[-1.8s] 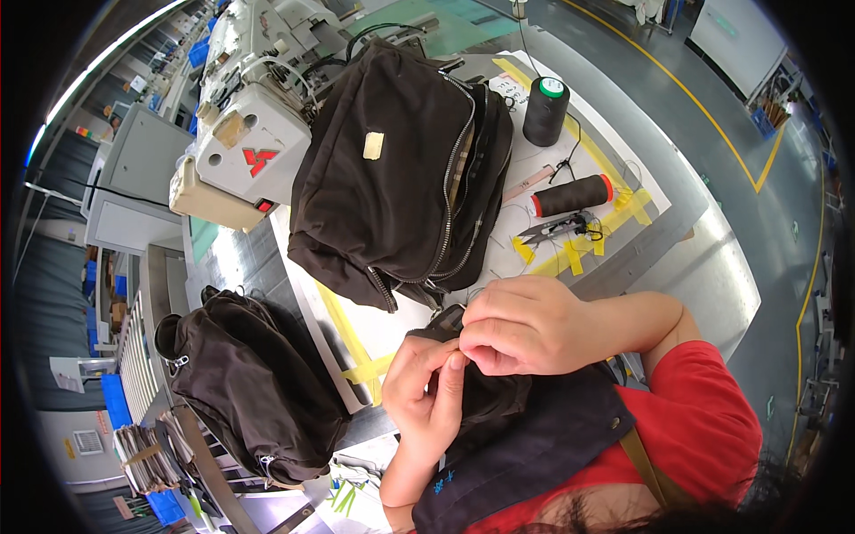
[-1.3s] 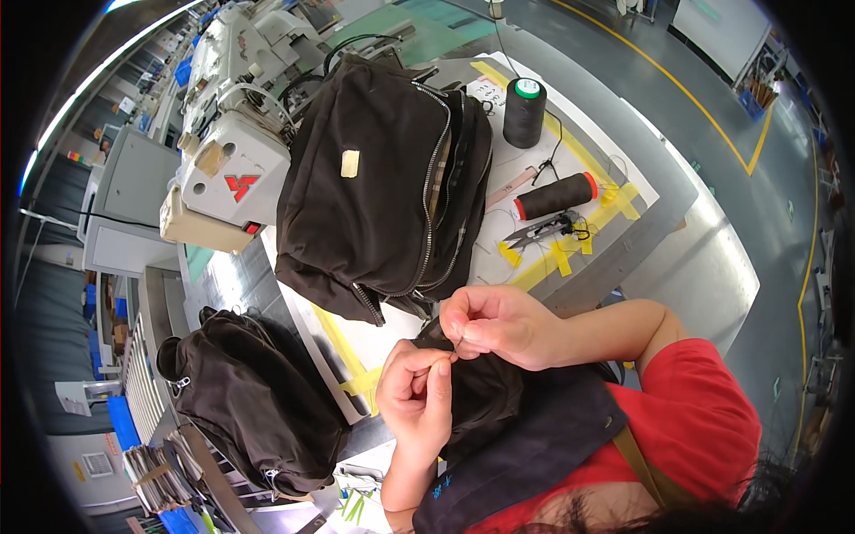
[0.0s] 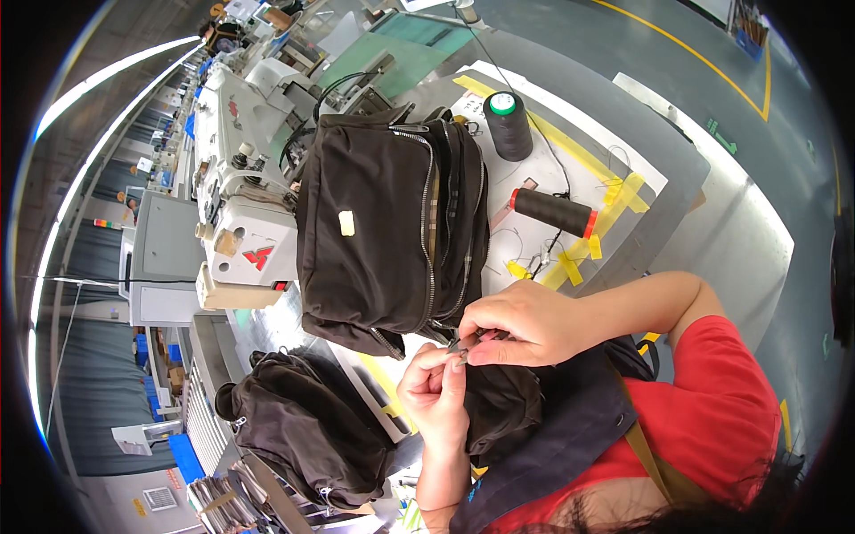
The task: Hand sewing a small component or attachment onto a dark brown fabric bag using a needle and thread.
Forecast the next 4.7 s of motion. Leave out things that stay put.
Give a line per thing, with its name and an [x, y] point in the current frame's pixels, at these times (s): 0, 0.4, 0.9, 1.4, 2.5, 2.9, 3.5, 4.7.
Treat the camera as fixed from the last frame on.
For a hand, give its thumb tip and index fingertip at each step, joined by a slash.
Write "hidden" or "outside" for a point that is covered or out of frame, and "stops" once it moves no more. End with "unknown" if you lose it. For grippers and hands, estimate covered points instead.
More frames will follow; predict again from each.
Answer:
small dark brown zippered pouch: [500, 398] [500, 398] [500, 398] [500, 398] [488, 421] [521, 435] [511, 432] [467, 416]
black thread snips: [476, 340] [476, 341] [509, 249] stops
sewing needle with dark thread: [448, 354] [455, 353] [483, 343] [520, 330] hidden hidden [485, 381] [476, 382]
left hand: [459, 356]/[454, 353] [464, 357]/[459, 355] [443, 471]/[436, 466] [447, 459]/[444, 454] [487, 425]/[474, 418] [524, 437]/[500, 436] [501, 423]/[487, 417] [457, 419]/[448, 432]
right hand: [474, 363]/[476, 338] [478, 354]/[485, 336] [460, 438]/[427, 411] [505, 351]/[506, 350] [543, 429]/[538, 425] [509, 376]/[506, 379] [488, 379]/[488, 374] [483, 381]/[478, 376]

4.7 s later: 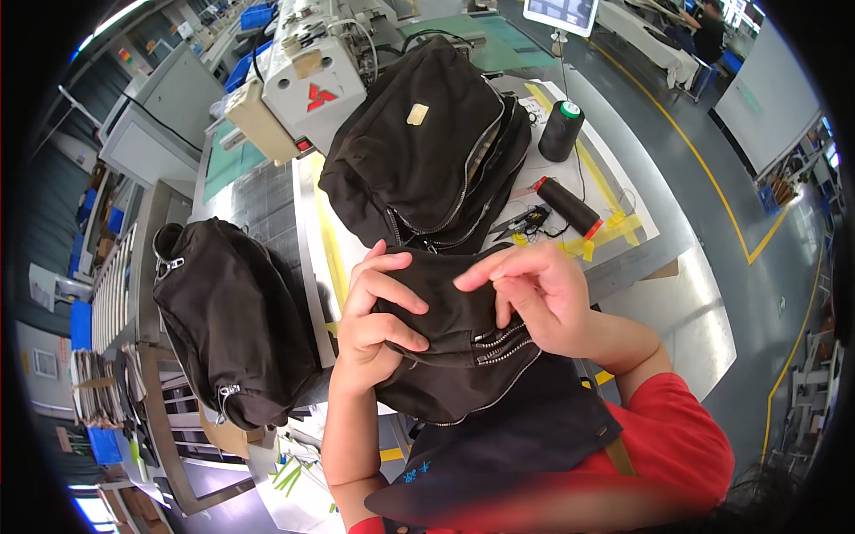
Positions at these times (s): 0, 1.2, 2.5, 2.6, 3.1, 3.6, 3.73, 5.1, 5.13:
small dark brown zippered pouch: [448, 334] [415, 323] [426, 315] [424, 317] [420, 305] [426, 302] [425, 305] [426, 316] [427, 315]
sewing needle with dark thread: [492, 280] [406, 287] [400, 282] [407, 274] [454, 318] [465, 333] [466, 336] [467, 352] [467, 354]
left hand: [428, 340]/[417, 348] [452, 364]/[442, 352] [433, 345]/[425, 332] [425, 348]/[417, 330] [406, 340]/[408, 328] [427, 346]/[425, 339] [421, 349]/[418, 340] [442, 367]/[443, 359] [444, 367]/[445, 359]
right hand: [499, 281]/[496, 274] [414, 295]/[422, 285] [407, 290]/[415, 280] [414, 281]/[421, 272] [475, 332]/[466, 309] [487, 344]/[494, 334] [489, 348]/[494, 337] [481, 357]/[487, 354] [481, 358]/[487, 354]

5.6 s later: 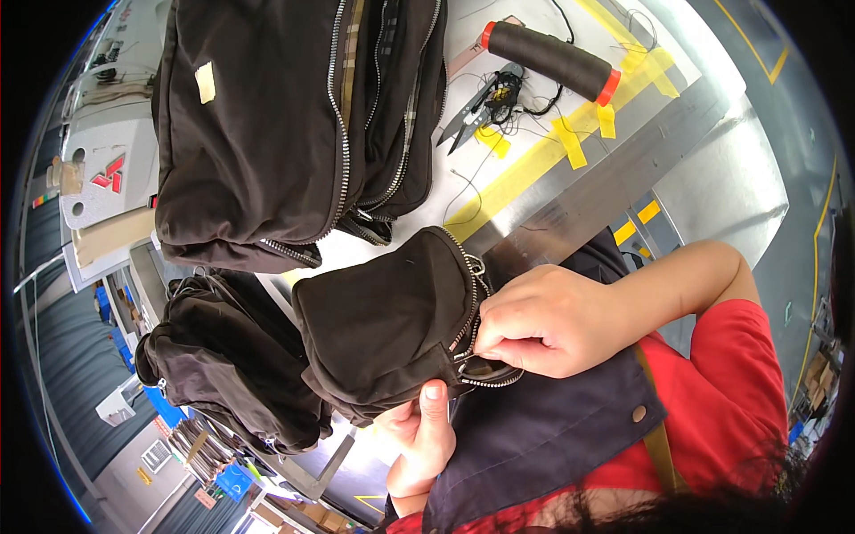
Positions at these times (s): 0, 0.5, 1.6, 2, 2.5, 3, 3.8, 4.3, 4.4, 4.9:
small dark brown zippered pouch: [394, 326] [395, 325] [390, 330] [389, 330] [396, 331] [427, 353] [442, 363] stops
sewing needle with dark thread: [468, 354] hidden [458, 367] [455, 365] [442, 370] [451, 382] [469, 392] stops
left hand: [433, 386]/[436, 357] [438, 391]/[435, 357] [452, 389]/[446, 365] [436, 381]/[448, 357] [412, 382]/[383, 362] [430, 395]/[417, 388] [454, 420]/[436, 399] [449, 417]/[433, 399] [448, 413]/[434, 396] [452, 411]/[442, 394]

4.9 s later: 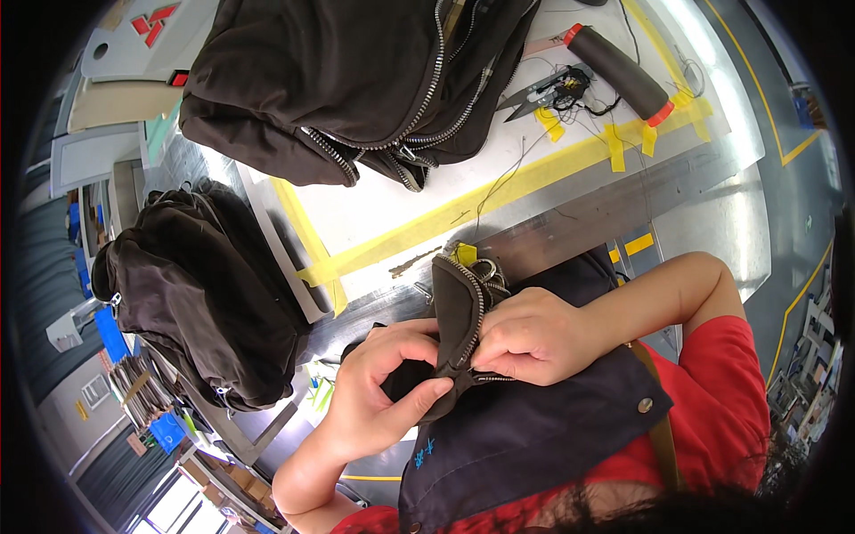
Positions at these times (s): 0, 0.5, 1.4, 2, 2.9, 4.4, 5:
small dark brown zippered pouch: [452, 331] [453, 333] [455, 333] [458, 333] [463, 336] [470, 340] [470, 339]
left hand: [446, 384]/[441, 362] [447, 388]/[444, 364] [452, 386]/[443, 366] [458, 385]/[444, 367] [460, 391]/[446, 372] stops
right hand: [485, 368]/[489, 361] [488, 372]/[490, 364] [494, 378]/[488, 363] [497, 370]/[492, 360] [511, 375]/[512, 364] [523, 379]/[520, 368] [514, 380]/[501, 370]

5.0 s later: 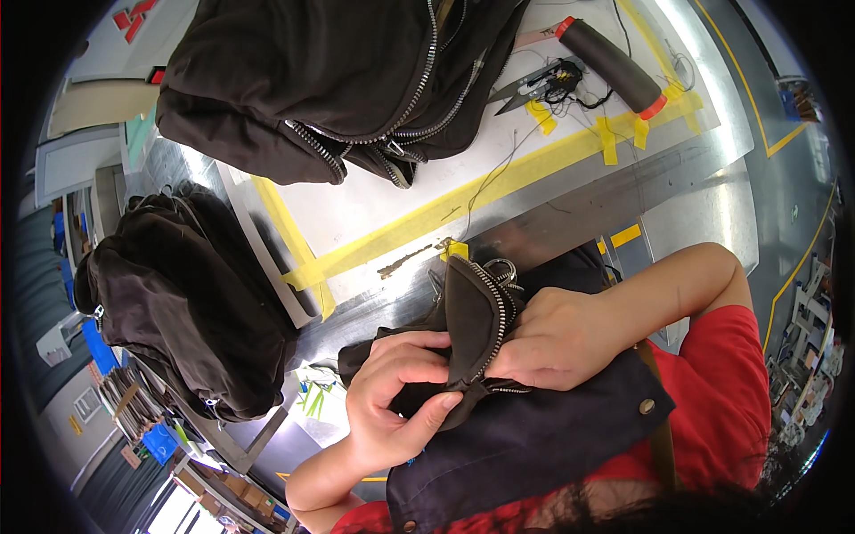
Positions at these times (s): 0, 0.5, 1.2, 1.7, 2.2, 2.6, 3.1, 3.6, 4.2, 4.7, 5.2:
small dark brown zippered pouch: [465, 339] [464, 339] [461, 331] [467, 325] [463, 319] [438, 347] [435, 348] [441, 353] [432, 401] hidden hidden
left hand: [459, 393]/[447, 376] [459, 394]/[450, 377] [455, 381]/[448, 365] [457, 371]/[450, 357] [455, 359]/[452, 343] [462, 344]/[444, 322] [462, 342]/[436, 334] [455, 320]/[428, 318] [408, 292]/[388, 299] [265, 323]/[259, 332] outside
right hand: [512, 379]/[498, 369] [506, 382]/[496, 374] [498, 373]/[492, 360] [501, 361]/[494, 350] [494, 358]/[494, 345] [484, 351]/[472, 341] [485, 363]/[477, 352] [478, 367]/[477, 355] [391, 419]/[394, 393] outside/[225, 532] unknown

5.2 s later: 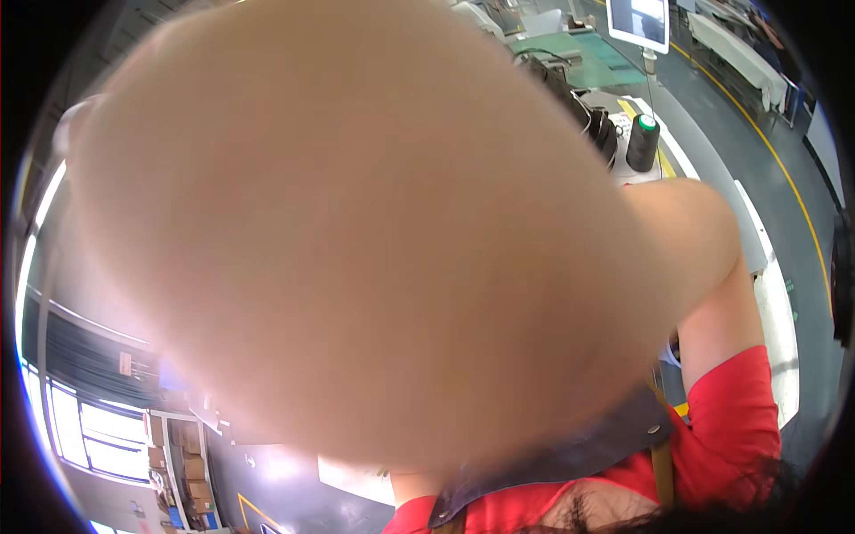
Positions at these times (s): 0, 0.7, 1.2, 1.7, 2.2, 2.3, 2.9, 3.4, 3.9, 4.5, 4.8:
small dark brown zippered pouch: hidden [470, 268] [521, 333] [534, 323] [531, 311] [530, 309] [531, 305] [531, 305] [532, 308] [545, 301] [548, 303]
sewing needle with dark thread: hidden [501, 357] [548, 364] [552, 310] [567, 282] [581, 255] [545, 291] [545, 291] [551, 293] [562, 310] [563, 312]
left hand: [295, 347]/[293, 353] [445, 332]/[456, 270] [517, 352]/[471, 332] [509, 307]/[513, 289] [500, 281]/[502, 271] [500, 280]/[503, 274] [501, 274]/[507, 273] [501, 277]/[508, 275] [500, 282]/[502, 273] [513, 289]/[515, 278] [515, 291]/[518, 283]
right hand: [231, 192]/[260, 252] [515, 356]/[517, 351] [563, 359]/[562, 345] [566, 313]/[565, 302] [592, 275]/[574, 266] [596, 257]/[582, 243] [576, 287]/[562, 274] [583, 295]/[561, 279] [582, 298]/[570, 280] [588, 323]/[604, 315] [591, 330]/[602, 316]

